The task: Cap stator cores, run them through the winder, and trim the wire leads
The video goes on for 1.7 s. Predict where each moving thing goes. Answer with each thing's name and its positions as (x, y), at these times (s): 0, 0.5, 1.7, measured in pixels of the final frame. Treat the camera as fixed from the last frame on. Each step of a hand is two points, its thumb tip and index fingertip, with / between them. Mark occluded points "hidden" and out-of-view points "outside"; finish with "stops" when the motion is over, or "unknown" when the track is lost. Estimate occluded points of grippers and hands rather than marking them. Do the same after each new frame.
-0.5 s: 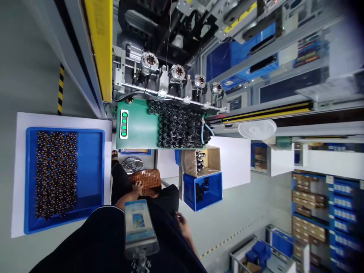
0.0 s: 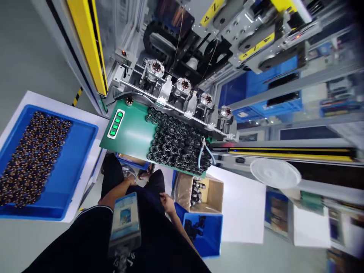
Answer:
right hand: (157, 196)/(159, 194) (152, 176)/(155, 173) (153, 183)/(155, 179)

